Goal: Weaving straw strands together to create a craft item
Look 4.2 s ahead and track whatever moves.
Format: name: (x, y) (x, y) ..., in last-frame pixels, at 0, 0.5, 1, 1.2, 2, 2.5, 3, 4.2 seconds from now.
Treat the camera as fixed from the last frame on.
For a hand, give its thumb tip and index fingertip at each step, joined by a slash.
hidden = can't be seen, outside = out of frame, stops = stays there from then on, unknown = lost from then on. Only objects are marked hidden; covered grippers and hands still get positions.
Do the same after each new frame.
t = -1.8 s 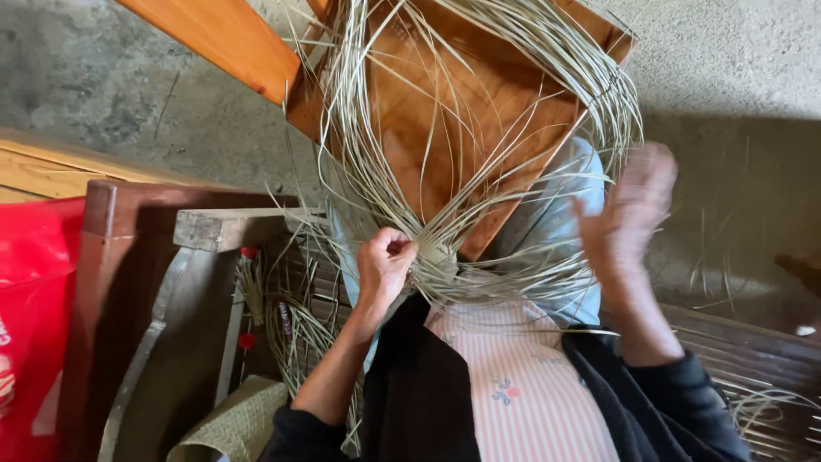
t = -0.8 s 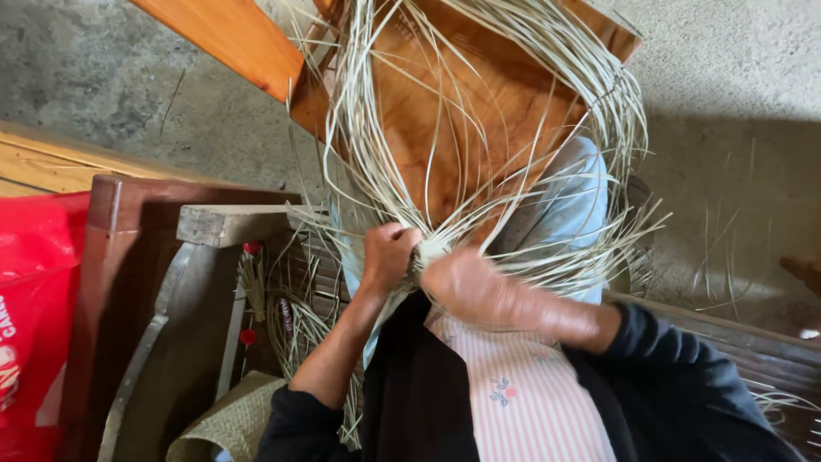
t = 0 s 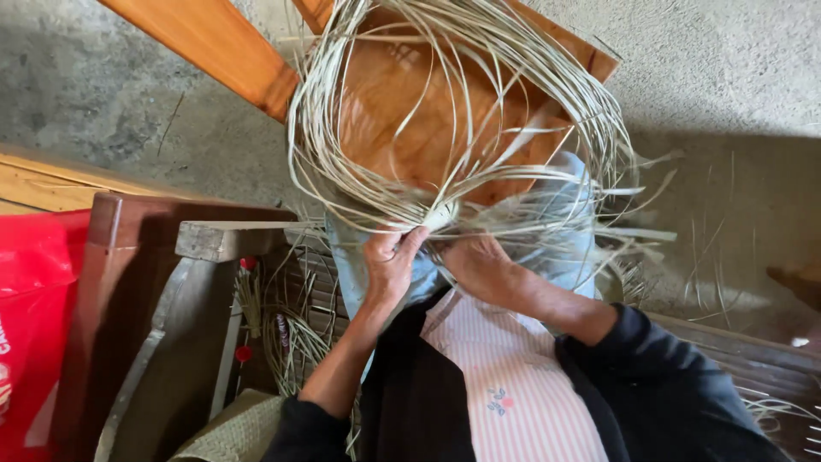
woven straw piece with long loose strands: (440, 217) (442, 245) (445, 243) (444, 249) (454, 240) (444, 223) (453, 231) (462, 203)
left hand: (425, 228)/(420, 224) (433, 235)/(421, 245) (433, 224)/(425, 246) (433, 224)/(425, 251) (434, 227)/(424, 251) (449, 228)/(444, 227) (454, 219)/(445, 201) (461, 209)/(452, 185)
right hand: (434, 247)/(432, 250) (426, 216)/(440, 221) (440, 208)/(450, 219) (434, 220)/(446, 224) (452, 291)/(451, 290) (455, 236)/(461, 241) (455, 207)/(462, 215) (455, 245)/(461, 243)

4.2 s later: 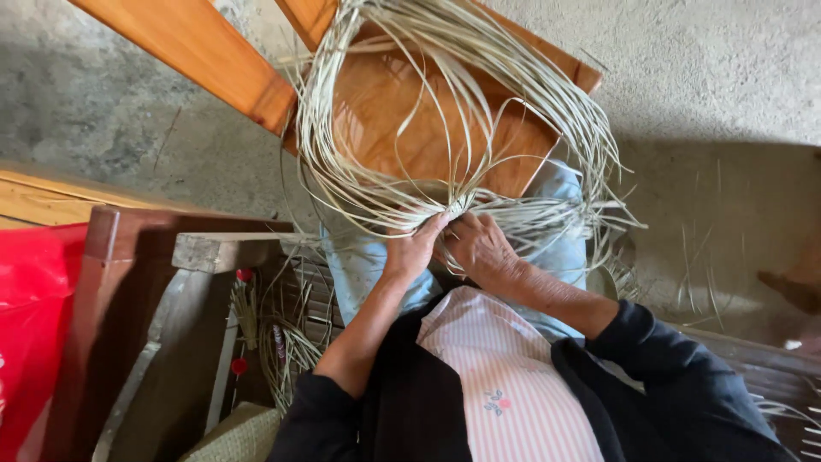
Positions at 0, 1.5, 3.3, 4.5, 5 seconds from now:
woven straw piece with long loose strands: (454, 209) (465, 208) (466, 216) (448, 234) (451, 232)
left hand: (454, 215)/(444, 192) (463, 223)/(457, 204) (457, 234)/(404, 265) (402, 248)/(387, 276) (428, 248)/(416, 258)
right hand: (449, 251)/(454, 249) (474, 237)/(477, 237) (398, 278)/(394, 270) (427, 266)/(451, 249) (433, 265)/(453, 247)

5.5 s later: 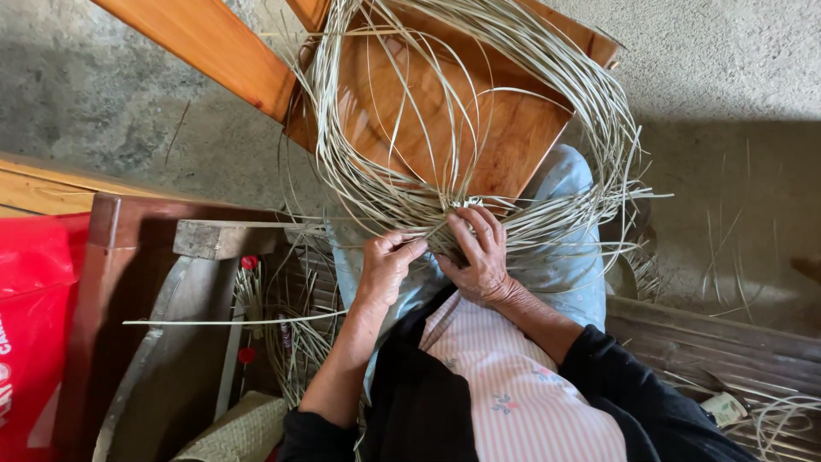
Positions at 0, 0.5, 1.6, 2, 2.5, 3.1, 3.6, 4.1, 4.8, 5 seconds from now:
woven straw piece with long loose strands: (452, 216) (456, 216) (468, 209) (469, 212) (471, 219) (472, 206) (479, 206) (460, 209) (469, 206) (476, 212)
right hand: (435, 253)/(451, 218) (437, 252)/(440, 227) (441, 245)/(422, 228) (432, 258)/(436, 257) (449, 271)/(444, 259) (454, 244)/(456, 243) (454, 237)/(439, 226) (437, 225)/(450, 218) (441, 241)/(447, 230) (448, 258)/(448, 248)

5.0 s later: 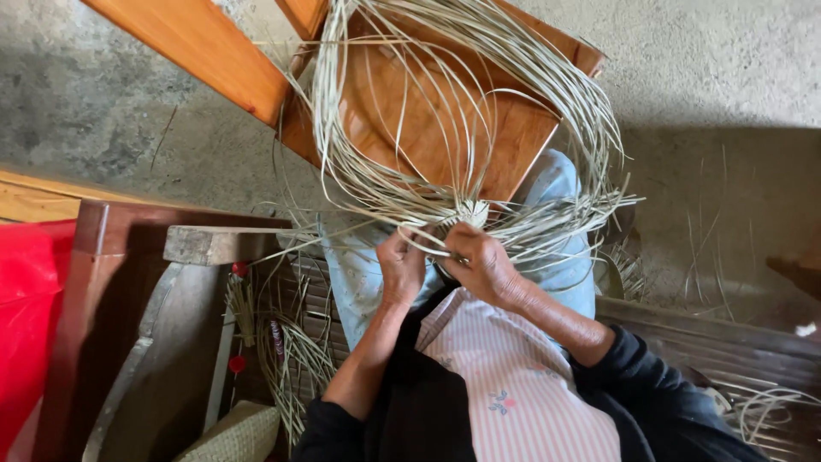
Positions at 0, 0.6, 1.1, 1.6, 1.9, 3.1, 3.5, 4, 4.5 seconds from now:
left hand: (431, 232)/(433, 233) (433, 235)/(434, 235) (440, 236)/(437, 234) (451, 240)/(449, 233) (454, 240)/(449, 235) (438, 239)/(437, 246) (439, 240)/(444, 241) (456, 232)/(450, 225) (455, 225)/(451, 223)
right hand: (442, 258)/(442, 249) (444, 261)/(444, 250) (459, 253)/(472, 251) (472, 251)/(472, 242) (465, 261)/(468, 253) (445, 249)/(457, 251) (454, 253)/(464, 251) (452, 267)/(451, 258) (468, 246)/(481, 240)

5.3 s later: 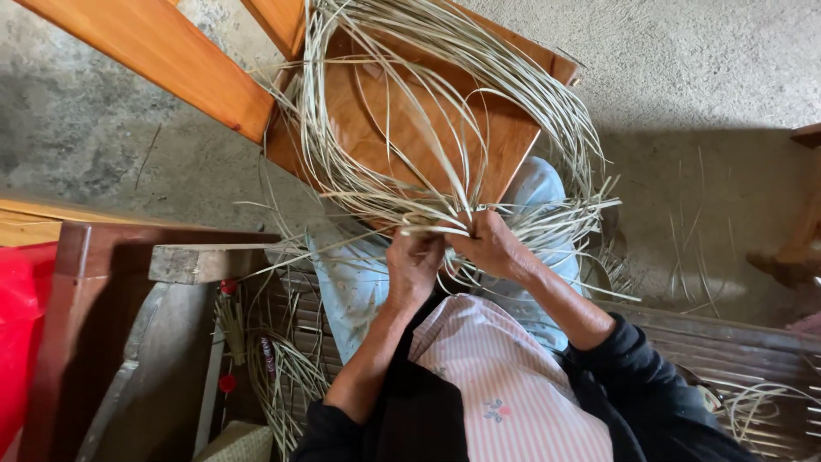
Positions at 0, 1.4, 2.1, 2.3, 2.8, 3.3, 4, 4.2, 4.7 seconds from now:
left hand: (441, 240)/(434, 236) (442, 242)/(443, 243) (454, 245)/(452, 241) (451, 244)/(448, 240) (456, 245)/(452, 241) (448, 238)/(444, 238) (445, 242)/(448, 243) (453, 240)/(447, 245) (435, 240)/(441, 242)
right hand: (447, 245)/(458, 251) (451, 263)/(461, 259) (460, 250)/(481, 246) (468, 247)/(483, 246) (464, 257)/(484, 257) (445, 254)/(457, 265) (454, 265)/(460, 250) (444, 244)/(451, 232) (456, 267)/(454, 251)

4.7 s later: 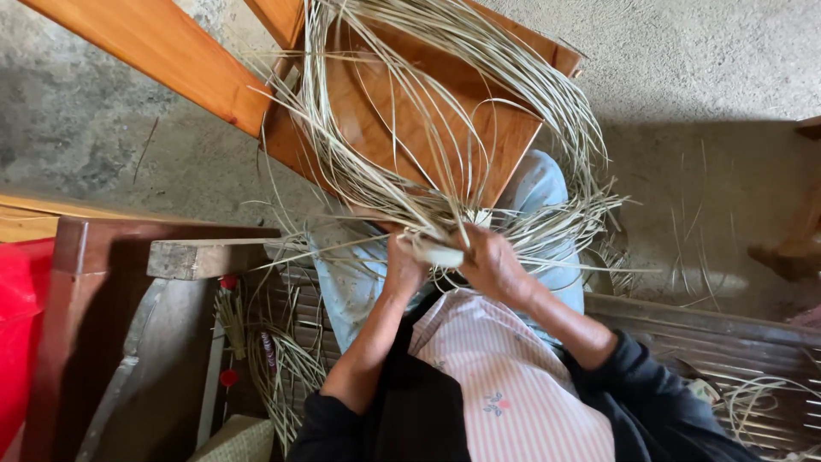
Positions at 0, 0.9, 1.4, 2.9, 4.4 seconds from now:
woven straw piece with long loose strands: (470, 218) (465, 211) (466, 208) (455, 212) (451, 212)
left hand: (434, 235)/(441, 238) (445, 233)/(439, 223) (444, 233)/(439, 222) (447, 225)/(440, 221) (453, 229)/(450, 220)
right hand: (455, 263)/(453, 247) (465, 241)/(469, 231) (465, 244)/(476, 239) (439, 233)/(460, 232) (451, 239)/(452, 224)

